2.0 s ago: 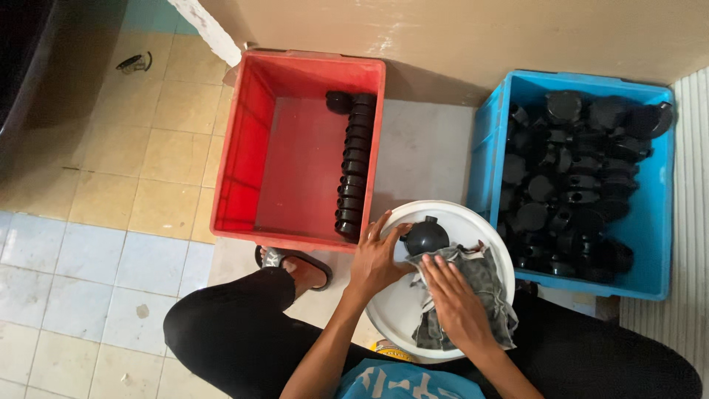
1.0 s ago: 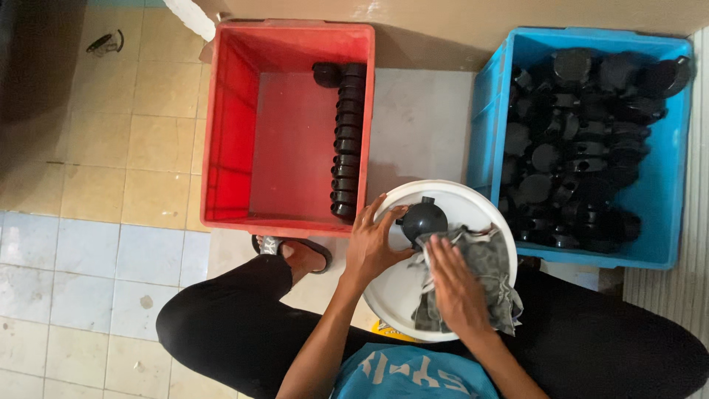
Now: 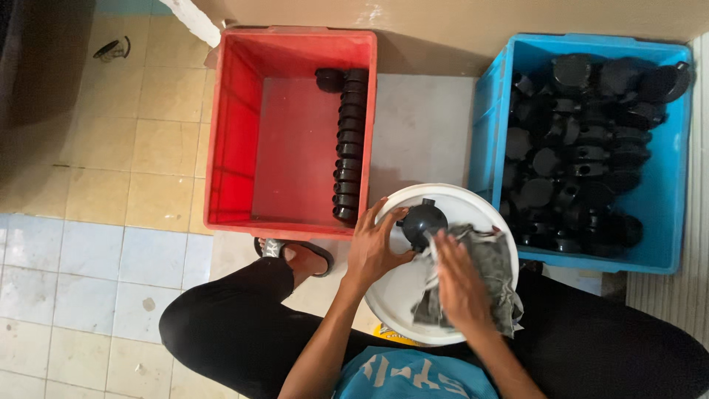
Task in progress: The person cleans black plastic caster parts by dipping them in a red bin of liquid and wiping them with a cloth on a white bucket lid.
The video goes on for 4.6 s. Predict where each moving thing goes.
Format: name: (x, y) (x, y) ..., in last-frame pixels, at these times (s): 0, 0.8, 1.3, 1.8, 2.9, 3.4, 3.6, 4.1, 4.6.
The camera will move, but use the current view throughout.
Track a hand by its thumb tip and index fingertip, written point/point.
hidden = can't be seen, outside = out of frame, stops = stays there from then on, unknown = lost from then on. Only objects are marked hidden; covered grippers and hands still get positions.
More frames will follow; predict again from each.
grey patterned cloth: (470, 279) (457, 256) (456, 250) (454, 255) (468, 281) (460, 268) (462, 273) (464, 288) (465, 279)
right hand: (445, 263)/(439, 236) (440, 245)/(431, 217) (431, 239)/(419, 213) (420, 252)/(405, 226) (427, 277)/(415, 253) (437, 254)/(425, 225) (444, 258)/(438, 229) (433, 281)/(419, 253) (448, 262)/(447, 231)

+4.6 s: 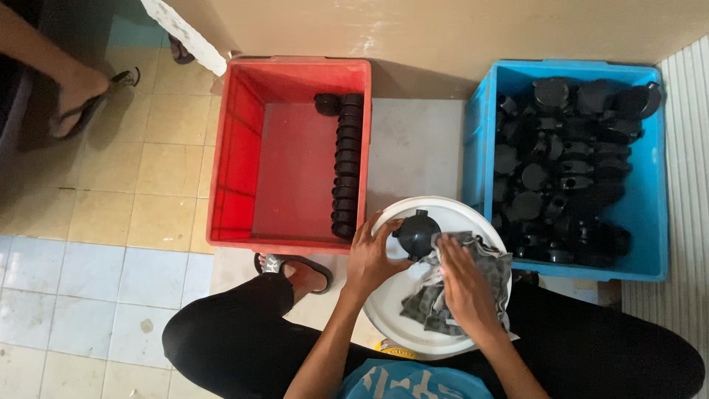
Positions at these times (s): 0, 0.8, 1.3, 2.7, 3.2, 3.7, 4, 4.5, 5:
round black plastic caster part: (419, 235) (402, 222) (366, 211) (351, 213) (339, 197) (311, 153) (309, 140) (319, 126) (323, 118)
left hand: (411, 263)/(400, 222) (404, 257)/(378, 214) (346, 226)/(360, 205) (329, 223)/(346, 206) (327, 204)/(338, 196) (299, 149)/(290, 162) (302, 133)/(296, 146) (325, 111)/(318, 119) (328, 120)/(320, 123)
right hand: (444, 270)/(441, 240) (419, 265)/(428, 218) (387, 252)/(382, 208) (371, 249)/(374, 198) (346, 236)/(346, 184) (314, 168)/(319, 136) (310, 150)/(319, 129) (320, 138)/(329, 119) (328, 135)/(328, 117)

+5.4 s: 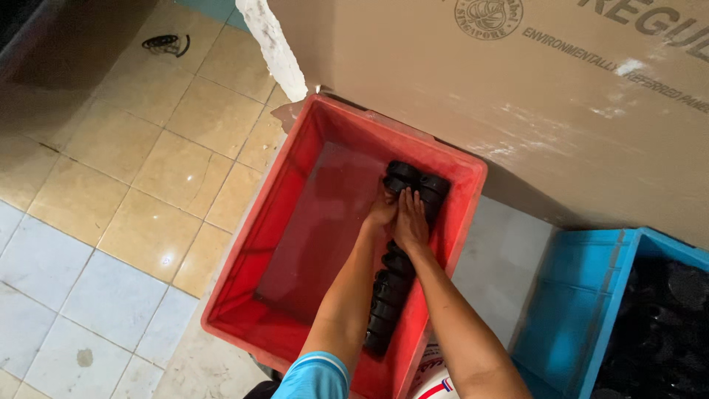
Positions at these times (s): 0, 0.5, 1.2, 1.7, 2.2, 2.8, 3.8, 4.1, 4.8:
left hand: (406, 194)/(397, 191) (402, 194)/(390, 193) (402, 194)/(387, 191) (401, 194)/(381, 185) (389, 197)/(378, 190) (394, 202)/(365, 189) (520, 250)/(515, 206) (641, 341)/(683, 316) outside
right hand: (398, 217)/(403, 190) (404, 219)/(412, 191) (422, 212)/(431, 189) (422, 214)/(429, 191) (419, 213)/(428, 190) (415, 215)/(432, 192) (585, 307)/(657, 276) outside outside

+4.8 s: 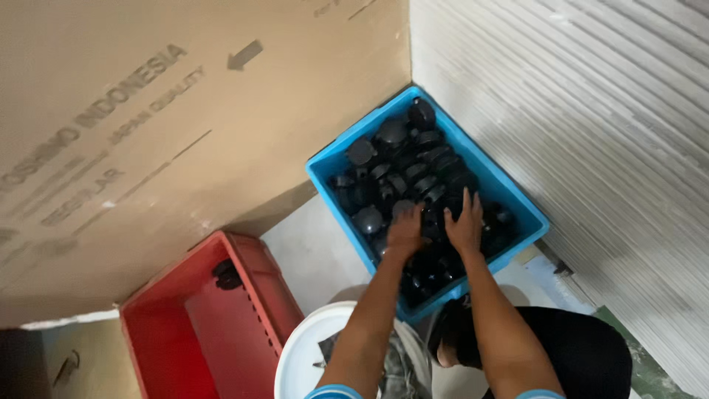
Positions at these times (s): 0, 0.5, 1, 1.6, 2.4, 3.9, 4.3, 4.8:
round black plastic caster part: (434, 225) (437, 224) (379, 182) (234, 250) (218, 282) (278, 346) (304, 357) (314, 366)
grey patterned cloth: (377, 366) (377, 366) (377, 366) (377, 366) (377, 366) (377, 366) (378, 368) (389, 375)
left hand: (422, 234)/(422, 205) (427, 224)/(426, 218) (365, 192)/(358, 179) (223, 271)/(200, 250) (174, 300)/(192, 303) (250, 365)/(268, 372) (285, 364)/(293, 379) (288, 381)/(282, 382)
right hand: (446, 208)/(467, 186) (450, 222)/(454, 218) (404, 184)/(398, 186) (269, 256)/(253, 220) (254, 252)/(265, 263) (294, 328)/(296, 317) (322, 379)/(323, 356) (341, 376)/(340, 365)

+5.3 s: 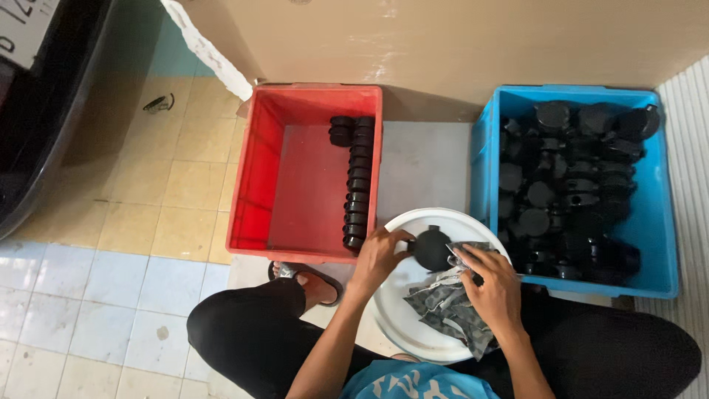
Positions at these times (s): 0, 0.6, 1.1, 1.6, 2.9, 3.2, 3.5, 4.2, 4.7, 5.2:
round black plastic caster part: (432, 249) (437, 250) (436, 248) (436, 238) stops
grey patterned cloth: (459, 299) (457, 294) (457, 291) (458, 281) (459, 284) (458, 277) (458, 281) (460, 301) (460, 298) (458, 286)
right hand: (468, 271)/(455, 249) (445, 270)/(439, 242) (446, 271)/(426, 242) (437, 260)/(427, 235) (431, 268)/(427, 241) (443, 254)/(435, 229) (448, 253)/(438, 229) (450, 280)/(447, 253) (454, 277)/(446, 252) (451, 261)/(437, 236)

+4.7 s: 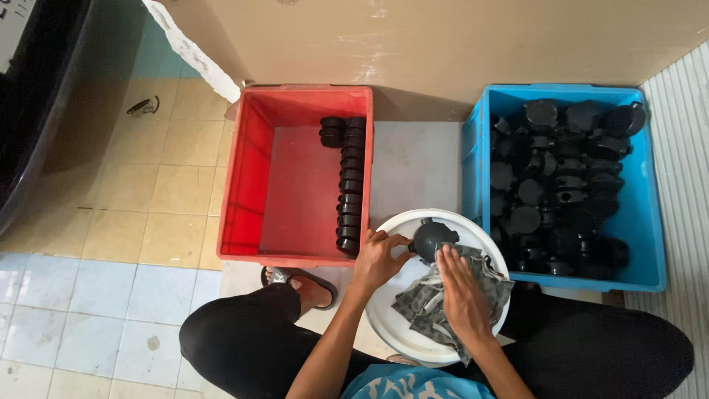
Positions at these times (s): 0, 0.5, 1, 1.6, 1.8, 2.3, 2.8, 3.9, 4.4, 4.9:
round black plastic caster part: (433, 241) (432, 240) (434, 240) (433, 242) (433, 240) (434, 240) (432, 240) (423, 231) (422, 234) (415, 245)
left hand: (414, 254)/(409, 241) (411, 256)/(409, 243) (412, 253)/(409, 240) (414, 254)/(409, 242) (415, 254)/(410, 240) (412, 253)/(409, 239) (414, 251)/(409, 240) (387, 238)/(387, 228) (387, 228)/(390, 242) (390, 236)/(384, 246)
right hand: (448, 278)/(439, 253) (444, 262)/(430, 238) (451, 293)/(424, 264) (452, 271)/(446, 245) (464, 293)/(432, 265) (460, 292)/(424, 267) (467, 277)/(460, 252) (469, 294)/(473, 238) (452, 271)/(455, 236) (443, 271)/(447, 237)

